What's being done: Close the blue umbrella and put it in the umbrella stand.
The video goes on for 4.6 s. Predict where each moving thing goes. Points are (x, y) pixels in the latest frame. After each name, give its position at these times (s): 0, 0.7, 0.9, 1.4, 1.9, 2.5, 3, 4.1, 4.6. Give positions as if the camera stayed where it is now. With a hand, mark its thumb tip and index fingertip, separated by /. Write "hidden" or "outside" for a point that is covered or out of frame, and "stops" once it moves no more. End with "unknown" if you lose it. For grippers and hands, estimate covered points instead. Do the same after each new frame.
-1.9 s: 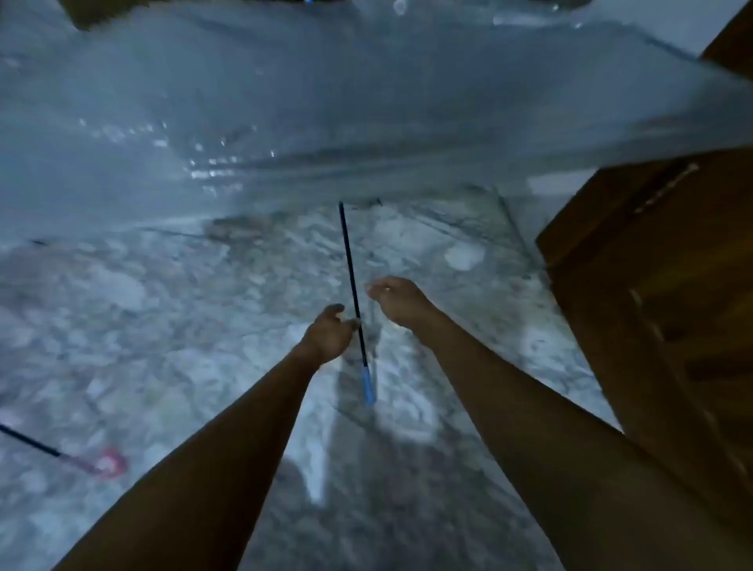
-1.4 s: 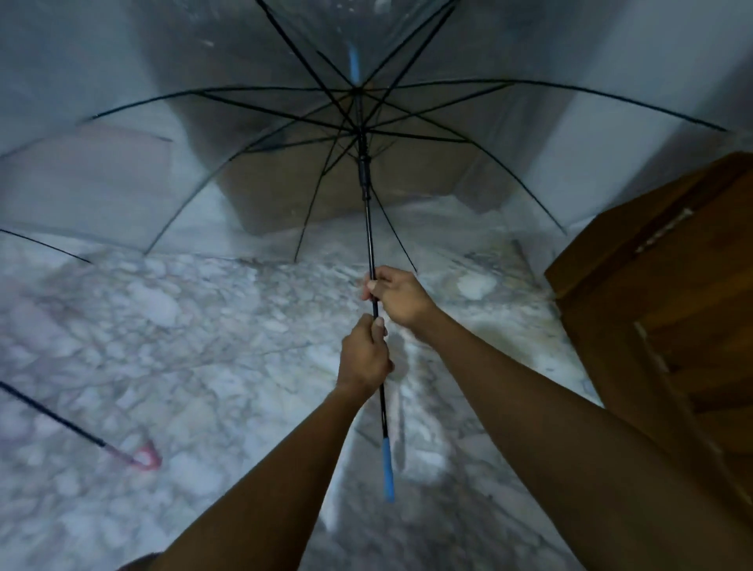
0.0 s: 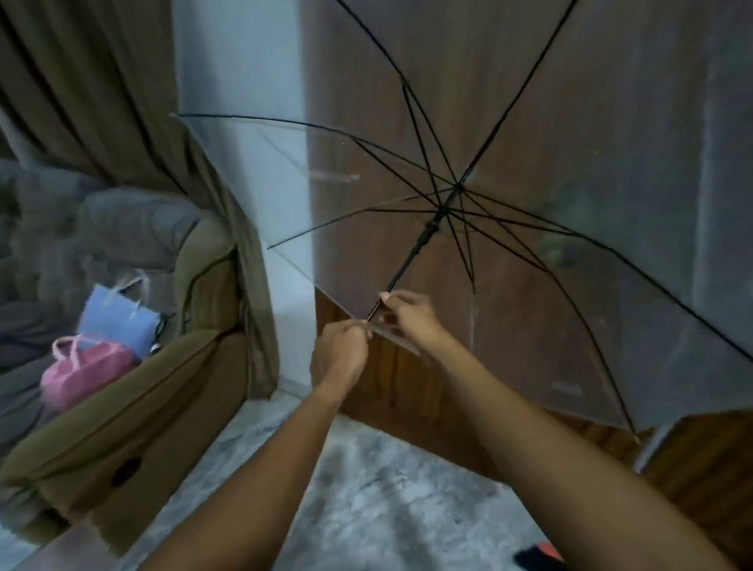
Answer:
blue umbrella: (441, 214) outside hidden hidden hidden hidden hidden hidden outside
left hand: (364, 328)/(377, 329) outside outside unknown
right hand: (382, 297)/(377, 313) outside outside unknown

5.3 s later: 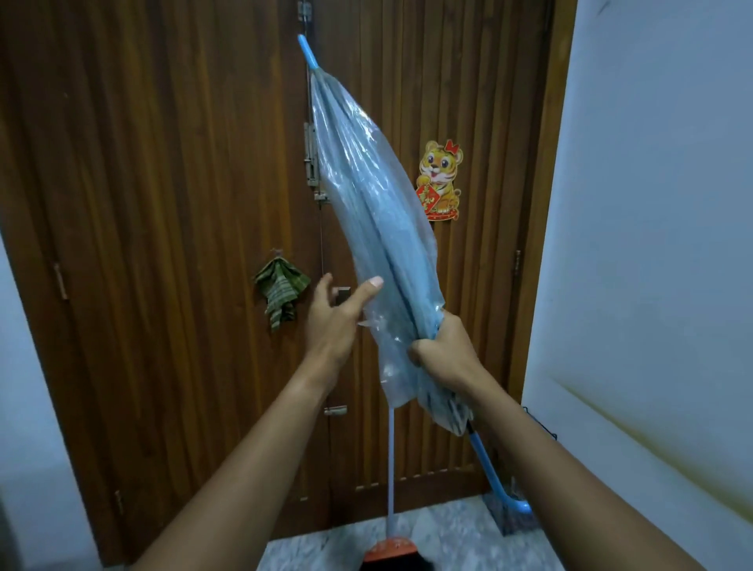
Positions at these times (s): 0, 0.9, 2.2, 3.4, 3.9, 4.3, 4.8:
blue umbrella: (394, 265) (332, 315) (341, 347) (355, 341) (357, 352) (354, 359) (352, 358)
left hand: (380, 275)/(348, 268) (396, 352)/(415, 286) (357, 330)/(357, 316) (378, 326)/(377, 302) (379, 334)/(378, 320) (376, 336)/(374, 324) (374, 335)/(369, 324)
right hand: (411, 353)/(410, 325) (441, 348)/(419, 329) (431, 291)/(430, 302) (414, 293)/(402, 312) (413, 301)/(412, 310) (423, 302)/(409, 293) (442, 290)/(424, 269)

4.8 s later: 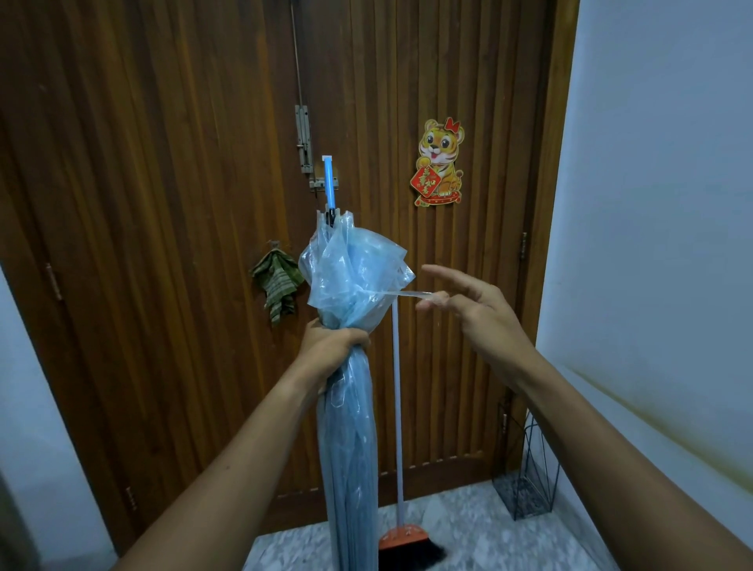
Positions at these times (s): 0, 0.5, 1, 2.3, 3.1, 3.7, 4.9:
blue umbrella: (346, 371) (348, 371) (337, 372) (353, 379) (364, 381) (355, 361) (379, 379)
left hand: (370, 344)/(364, 332) (370, 344)/(364, 336) (357, 343)/(344, 321) (380, 343)/(373, 341) (373, 345)/(397, 353) (403, 361)/(385, 346) (382, 382)/(421, 374)
right hand: (441, 294)/(420, 272) (431, 310)/(422, 299) (409, 299)/(411, 299) (420, 312)/(417, 292) (387, 312)/(399, 314) (352, 327)/(365, 329) (397, 328)/(385, 335)

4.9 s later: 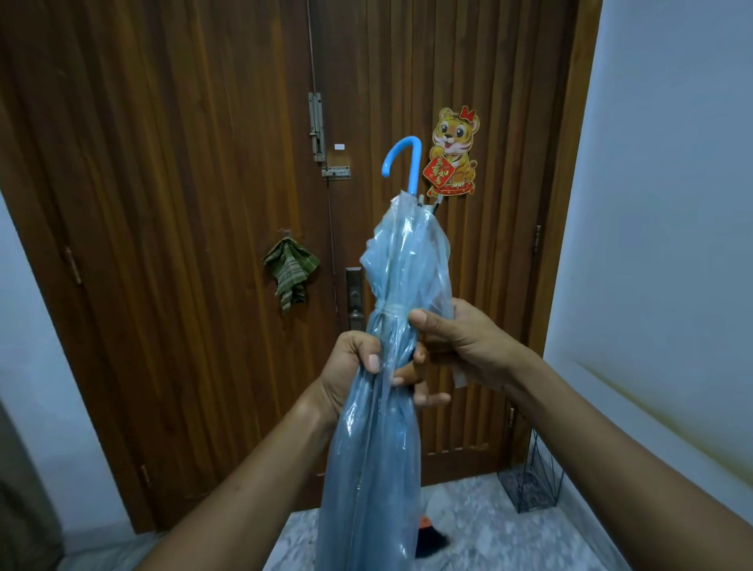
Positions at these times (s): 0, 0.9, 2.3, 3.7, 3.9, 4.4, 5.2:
blue umbrella: (388, 365) (366, 367) (352, 380) (340, 382) (348, 377) (350, 384) (339, 376)
left hand: (391, 368)/(430, 361) (380, 392)/(378, 359) (374, 397)/(378, 376) (337, 335)/(351, 328) (341, 342)/(361, 325) (328, 355)/(375, 312) (335, 346)/(353, 335)
right hand: (407, 316)/(395, 323) (403, 326)/(409, 338) (359, 350)/(358, 350) (355, 361)/(349, 361) (361, 344)/(361, 341) (364, 358)/(361, 350) (345, 360)/(352, 357)

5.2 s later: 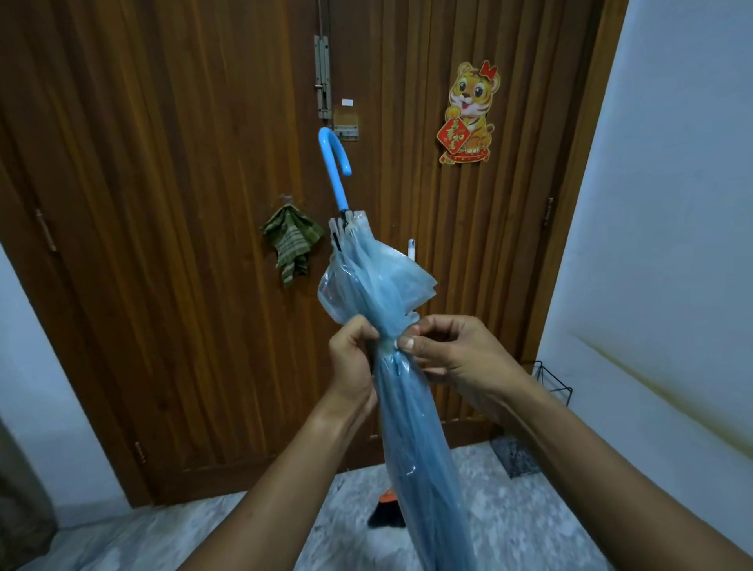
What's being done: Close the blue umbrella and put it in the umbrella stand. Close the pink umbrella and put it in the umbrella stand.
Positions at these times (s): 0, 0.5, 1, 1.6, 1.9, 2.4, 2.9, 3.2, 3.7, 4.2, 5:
blue umbrella: (394, 365) (430, 360) (539, 309) (583, 262) (574, 256) (555, 296) (540, 357) (542, 359) (541, 336) hidden hidden
left hand: (384, 329)/(405, 316) (425, 336)/(432, 324) (533, 294)/(538, 286) (577, 266)/(573, 254) (567, 258)/(564, 252) (554, 303)/(551, 304) (534, 371)/(531, 370) (537, 369)/(529, 365) (506, 354)/(504, 351) (413, 414)/(407, 414) outside
right hand: (396, 345)/(403, 342) (432, 330)/(440, 334) (541, 294)/(549, 281) (582, 266)/(587, 251) (573, 262)/(576, 252) (556, 307)/(559, 301) (541, 367)/(543, 368) (542, 367)/(546, 369) (521, 354)/(519, 354) (425, 416)/(422, 412) outside

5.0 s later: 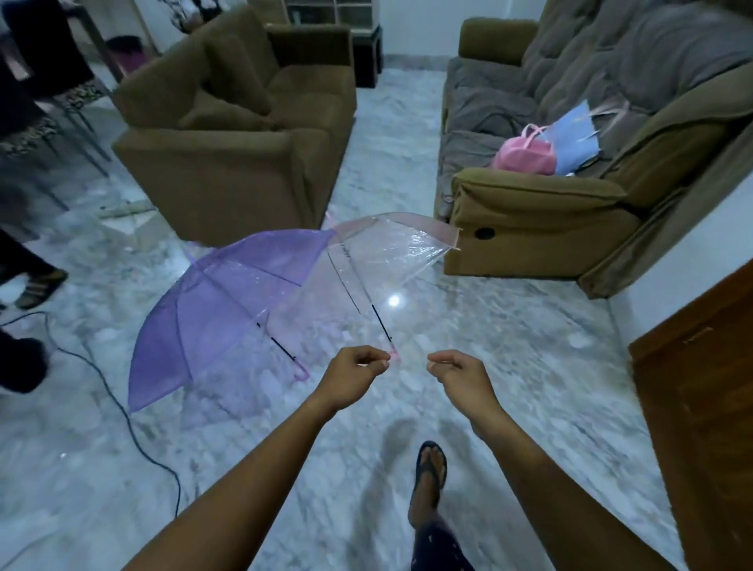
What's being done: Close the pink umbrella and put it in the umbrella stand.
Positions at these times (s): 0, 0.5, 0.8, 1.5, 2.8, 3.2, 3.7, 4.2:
pink umbrella: (365, 277) (365, 277) (365, 277) (400, 230) outside hidden hidden hidden
left hand: (387, 363)/(391, 363) (383, 321)/(386, 320) unknown
right hand: (428, 364)/(425, 360) (404, 310)/(402, 309) (381, 303)/(380, 299) (426, 291)/(422, 291) outside unknown

